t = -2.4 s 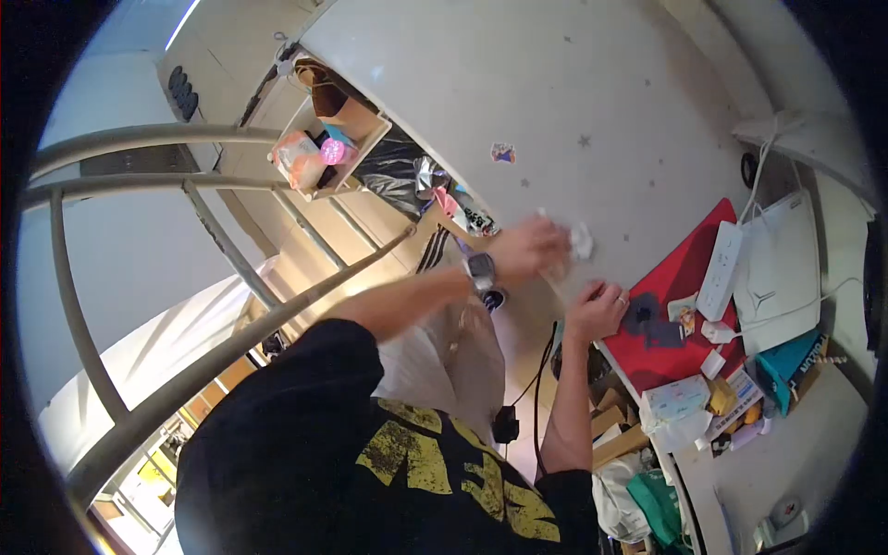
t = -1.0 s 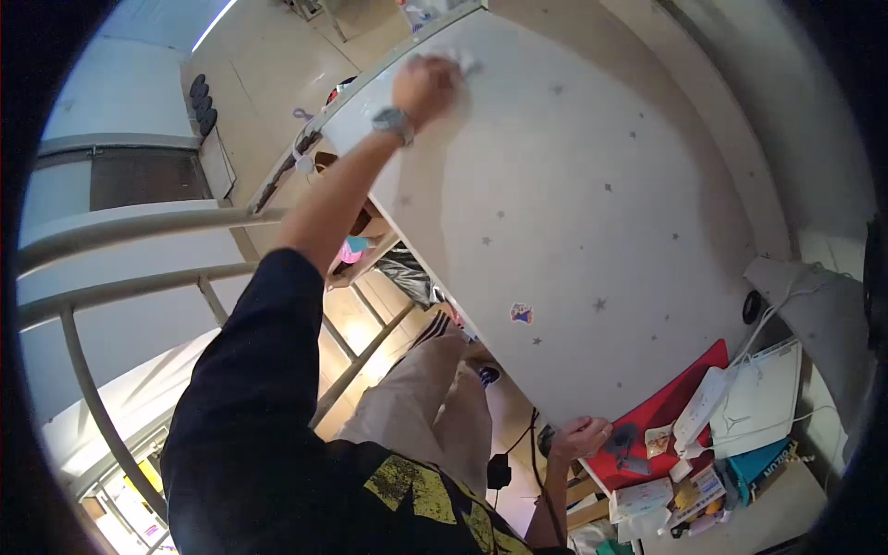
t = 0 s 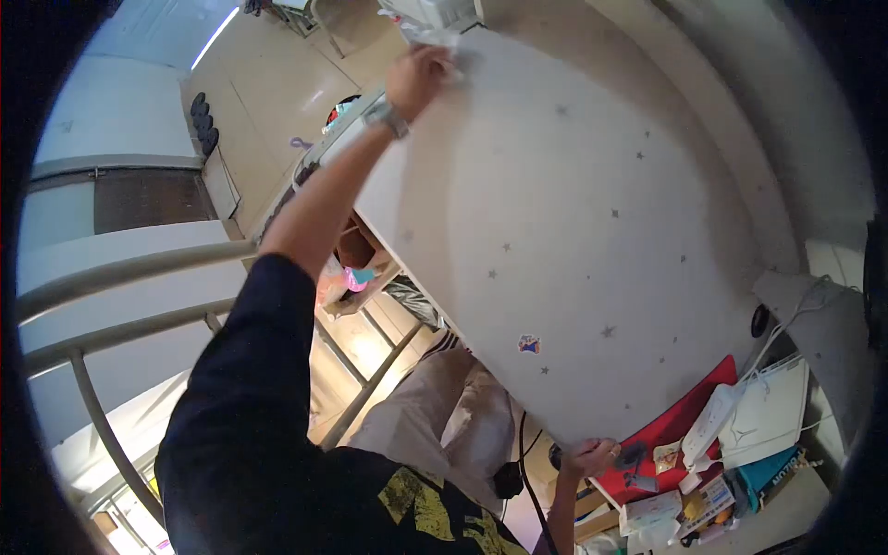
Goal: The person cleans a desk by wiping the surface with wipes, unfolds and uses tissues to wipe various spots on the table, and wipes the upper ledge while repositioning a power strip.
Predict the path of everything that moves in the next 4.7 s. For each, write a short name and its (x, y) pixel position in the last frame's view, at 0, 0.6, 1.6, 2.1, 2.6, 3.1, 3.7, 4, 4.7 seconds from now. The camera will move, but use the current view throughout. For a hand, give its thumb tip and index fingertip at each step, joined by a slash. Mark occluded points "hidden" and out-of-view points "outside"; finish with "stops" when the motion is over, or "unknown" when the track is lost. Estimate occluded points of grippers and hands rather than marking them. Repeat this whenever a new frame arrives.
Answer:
crumpled white tissue: (452, 65) (525, 117) (545, 112) (537, 137) (595, 235) (500, 279) (532, 264) (535, 261) (543, 253)
left hand: (446, 69)/(448, 64) (510, 132)/(516, 125) (523, 136)/(525, 130) (524, 186)/(532, 179) (562, 250)/(577, 242) (469, 289)/(472, 274) (425, 384)/(426, 383) (432, 398)/(434, 397) (436, 398)/(439, 396)
right hand: (597, 438)/(599, 443) (596, 438)/(599, 443) (597, 440)/(601, 444) (600, 440)/(602, 443) (601, 436)/(603, 442) (510, 276)/(527, 258) (597, 186)/(608, 188) (580, 213)/(587, 220) (558, 253)/(568, 257)

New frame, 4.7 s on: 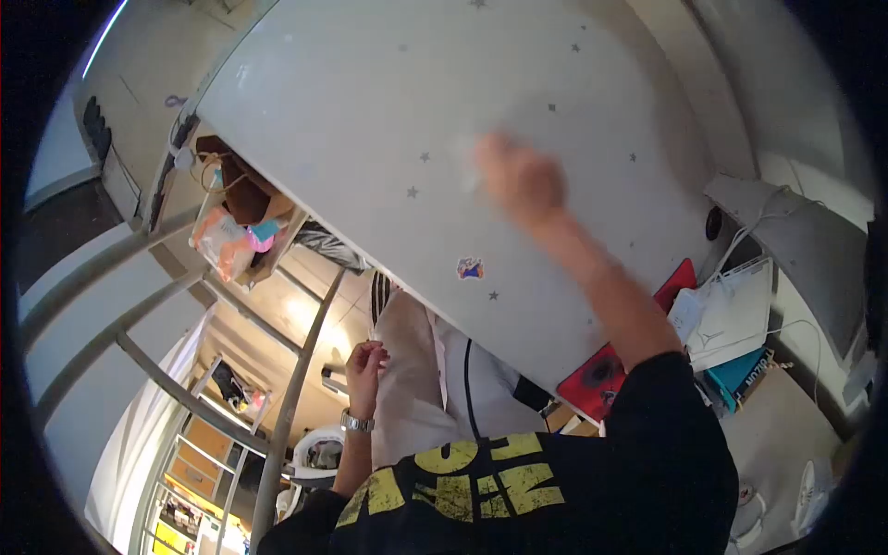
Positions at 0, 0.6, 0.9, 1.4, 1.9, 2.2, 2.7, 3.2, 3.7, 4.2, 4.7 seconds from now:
crumpled white tissue: (470, 160) (582, 77) (557, 84) (552, 95) (549, 16) (450, 188) (393, 288) (569, 110) (526, 105) (528, 72) (428, 285)
left hand: (377, 350)/(380, 346) (385, 348)/(387, 348) (391, 348)/(394, 346) (391, 347)/(394, 345) (389, 351)/(392, 349) (396, 352)/(399, 351) (390, 361)/(392, 357) (385, 367)/(388, 365) (384, 367)/(388, 363) (384, 365)/(387, 361) (376, 363)/(379, 361)
right hand: (488, 158)/(501, 161) (591, 72)/(597, 65) (574, 80)/(577, 71) (570, 85)/(573, 79) (563, 17)/(570, 13) (472, 199)/(458, 186) (426, 271)/(415, 263) (575, 103)/(576, 85) (533, 120)/(540, 114) (527, 86)/(535, 91) (474, 236)/(479, 230)

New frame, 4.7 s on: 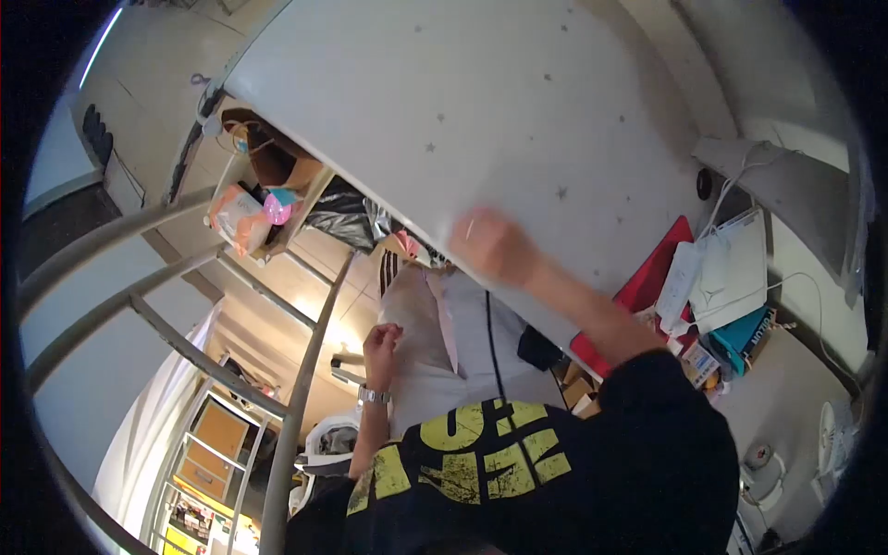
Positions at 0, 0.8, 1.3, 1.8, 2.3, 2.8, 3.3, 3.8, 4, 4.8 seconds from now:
crumpled white tissue: (447, 232) (474, 207) (501, 178) (414, 35) (334, 120) (341, 133) (313, 2) (388, 27) (546, 21) (472, 217)
left hand: (393, 327)/(395, 325) (413, 322)/(416, 321) (413, 317)/(410, 318) (396, 354)/(400, 355) (376, 346)/(381, 344) (387, 352)/(391, 350) (395, 369)/(398, 372) (397, 376)/(401, 377) (393, 371)/(397, 369) (405, 391)/(404, 387)
right hand: (487, 185)/(491, 180) (512, 197)/(514, 193) (531, 187)/(538, 180) (455, 23)/(463, 21) (349, 100)/(355, 92) (369, 140)/(362, 132) (329, 8)/(335, 5) (414, 28)/(421, 28) (537, 44)/(539, 46) (487, 228)/(487, 215)

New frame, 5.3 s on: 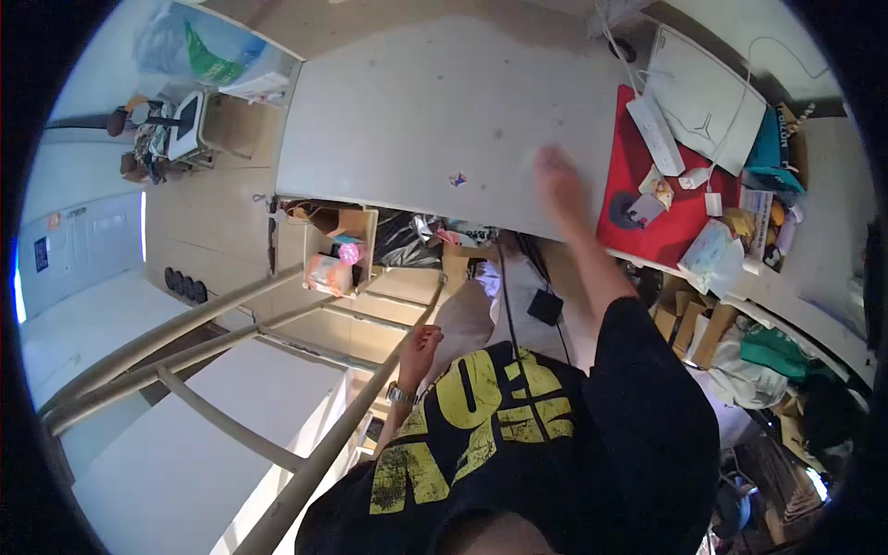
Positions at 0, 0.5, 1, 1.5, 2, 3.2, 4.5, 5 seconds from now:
crumpled white tissue: (531, 160) (517, 190) (539, 177) (570, 95) (560, 133) (485, 192) (488, 192) (524, 147)
left hand: (438, 333)/(438, 331) (450, 336)/(446, 331) (457, 364)/(459, 364) (462, 356)/(463, 355) (453, 343)/(455, 343) (470, 290)/(470, 287) (465, 311)/(466, 308) (468, 308)/(469, 306)
right hand: (540, 168)/(541, 157) (526, 198)/(523, 187) (548, 181)/(549, 174) (567, 119)/(570, 114) (568, 138)/(568, 136) (501, 183)/(505, 182) (509, 190)/(508, 186) (526, 150)/(528, 140)

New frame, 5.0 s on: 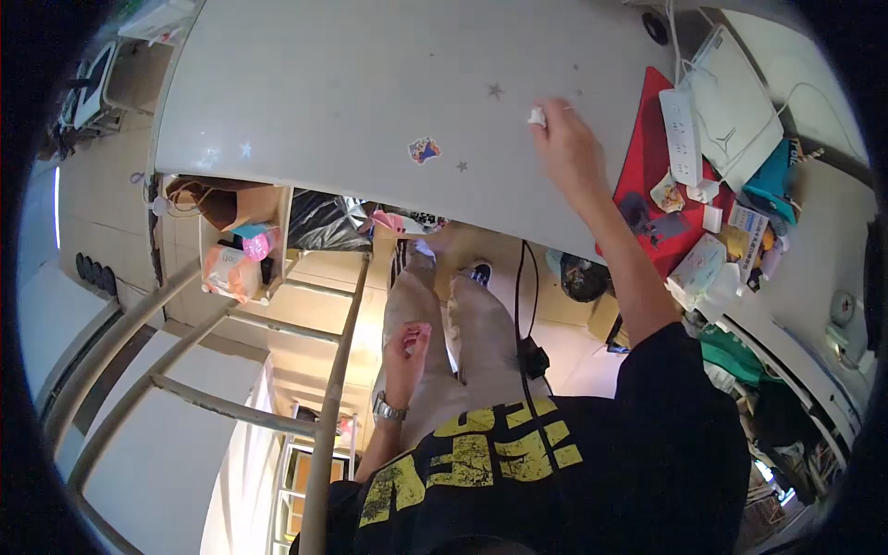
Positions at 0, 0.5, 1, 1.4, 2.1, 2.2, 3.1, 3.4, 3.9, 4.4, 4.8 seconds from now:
crumpled white tissue: (537, 118) (507, 124) (544, 65) (484, 128) (563, 101) (559, 114) (381, 55) (402, 54) (503, 106) (503, 104) (417, 43)
left hand: (424, 331)/(425, 327) (410, 336)/(411, 332) (411, 341)/(411, 335) (414, 348)/(414, 343) (409, 354)/(409, 347) (409, 356)/(410, 351) (405, 372)/(404, 367) (391, 352)/(388, 346) (404, 37)/(389, 36) (399, 41)/(385, 40) (329, 104)/(320, 94)
right hand: (540, 122)/(545, 109) (519, 127)/(519, 119) (551, 76)/(550, 66) (506, 133)/(506, 125) (570, 108)/(577, 109) (569, 118)/(574, 114) (405, 56)/(400, 48) (426, 59)/(428, 52) (512, 115)/(515, 104) (514, 111)/(516, 101) (438, 43)/(441, 36)

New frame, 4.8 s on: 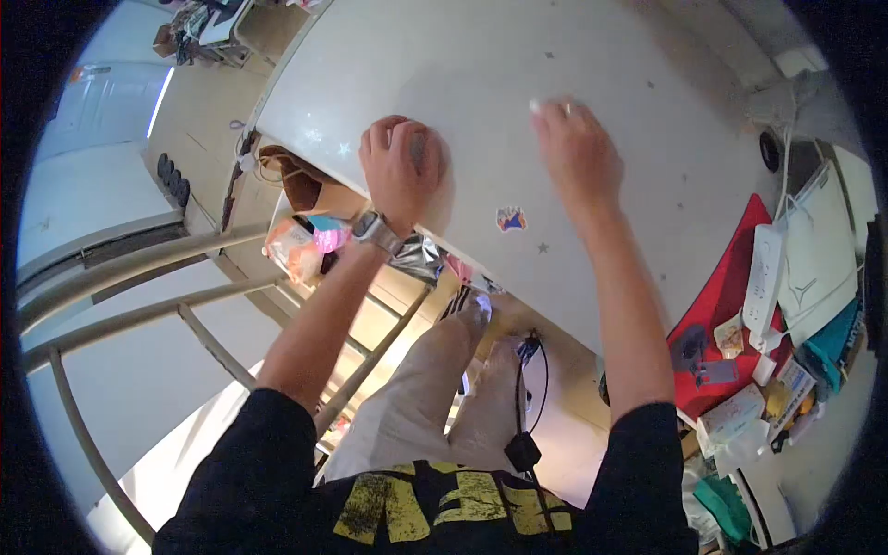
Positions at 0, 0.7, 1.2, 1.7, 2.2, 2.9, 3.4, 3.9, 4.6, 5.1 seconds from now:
crumpled white tissue: (536, 107) (527, 33) outside (496, 71) (517, 67) (547, 63) (587, 421) hidden hidden hidden
left hand: (434, 140)/(428, 127) (427, 139)/(418, 112) (428, 141)/(418, 114) (427, 140)/(416, 115) (428, 140)/(419, 113) (430, 141)/(418, 114) (454, 203)/(442, 186) (467, 443)/(443, 443) unknown
right hand: (556, 114)/(561, 107) (533, 58)/(539, 56) outside/(542, 12) (514, 87)/(515, 83) (658, 9)/(663, 10) (559, 81)/(562, 78) (589, 422)/(590, 422) (646, 444)/(643, 440) unknown

